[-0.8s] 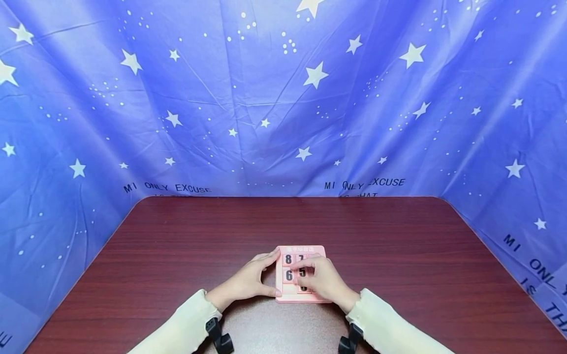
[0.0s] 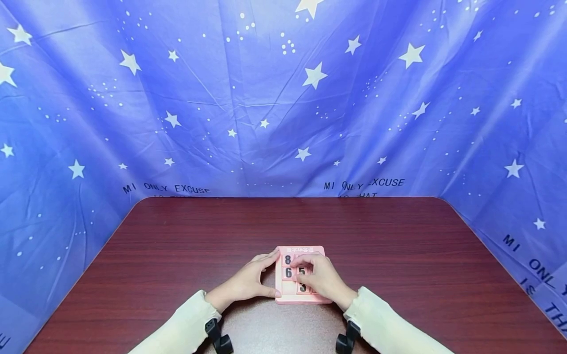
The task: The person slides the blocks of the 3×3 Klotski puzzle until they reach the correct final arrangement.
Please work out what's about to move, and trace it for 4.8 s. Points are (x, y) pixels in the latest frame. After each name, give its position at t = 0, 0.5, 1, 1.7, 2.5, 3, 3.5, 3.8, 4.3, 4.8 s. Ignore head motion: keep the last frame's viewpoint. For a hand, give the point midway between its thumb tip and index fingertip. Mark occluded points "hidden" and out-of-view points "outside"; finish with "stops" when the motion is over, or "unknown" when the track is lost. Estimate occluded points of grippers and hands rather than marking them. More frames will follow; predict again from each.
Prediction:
right hand: (296, 274) (296, 274) (296, 270) (304, 278) (313, 288) (314, 289) (315, 290) (315, 289) (314, 289) (311, 291)

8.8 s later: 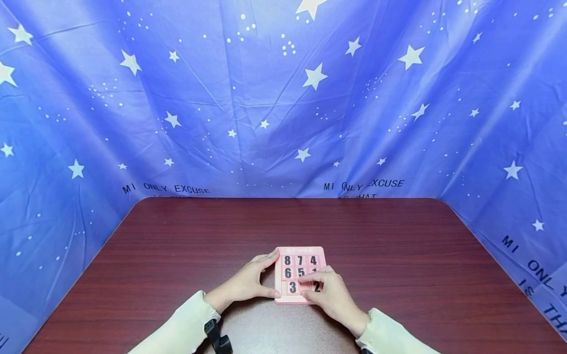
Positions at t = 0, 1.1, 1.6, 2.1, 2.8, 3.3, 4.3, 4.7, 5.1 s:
pink number 2 tile: (317, 287) (317, 287) (317, 287) (314, 287) (311, 287) (308, 287) (302, 288) stops
right hand: (306, 290) (308, 287) (323, 286) (324, 287) (324, 289) (320, 290) (315, 291) (318, 284) (322, 277)

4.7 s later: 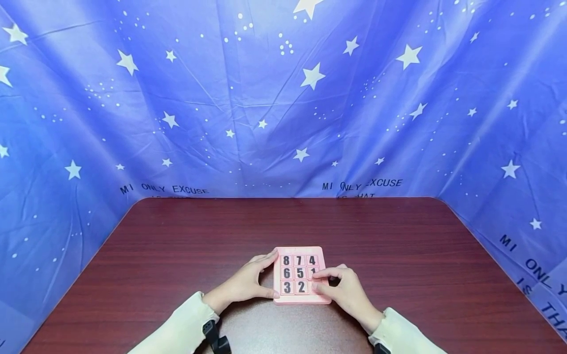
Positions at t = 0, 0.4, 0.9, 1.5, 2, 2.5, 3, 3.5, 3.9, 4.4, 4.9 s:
pink number 1 tile: (314, 273) (314, 273) (313, 273) (313, 274) (314, 275) (315, 279) (314, 284) stops
right hand: (317, 284) (321, 276) (323, 275) (322, 276) (325, 278) (325, 282) (324, 286) (325, 289) (326, 283) (324, 267) (321, 261)

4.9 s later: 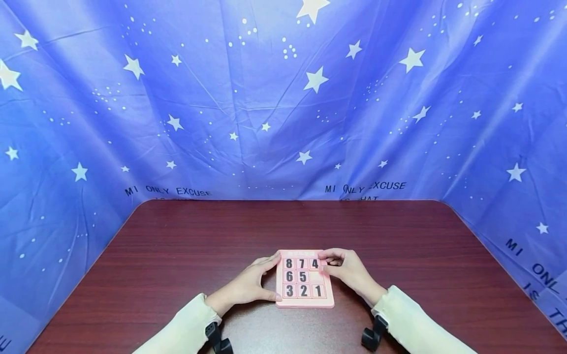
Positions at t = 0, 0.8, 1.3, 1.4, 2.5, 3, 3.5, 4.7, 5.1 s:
pink number 4 tile: (315, 264) (315, 264) (315, 267) (315, 269) (316, 277) stops
right hand: (324, 264) (324, 265) (324, 269) (324, 270) (325, 277) (319, 268) (311, 263) (301, 264) (300, 265)

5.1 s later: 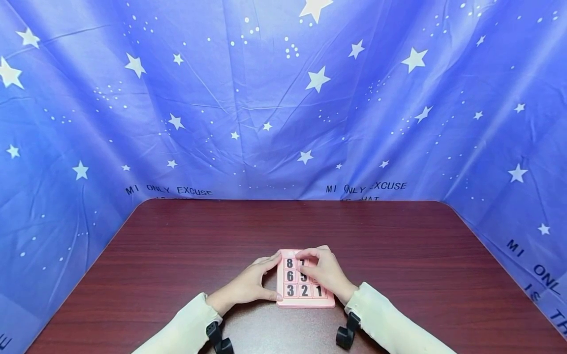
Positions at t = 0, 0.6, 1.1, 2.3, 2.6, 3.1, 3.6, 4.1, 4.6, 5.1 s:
pink number 7 tile: (302, 264) (302, 263) (302, 263) (304, 263) (307, 263) (312, 263) stops
right hand: (301, 265) (300, 265) (301, 265) (305, 264) (309, 264) (312, 263) (316, 263) (317, 263) (309, 261) (299, 261)

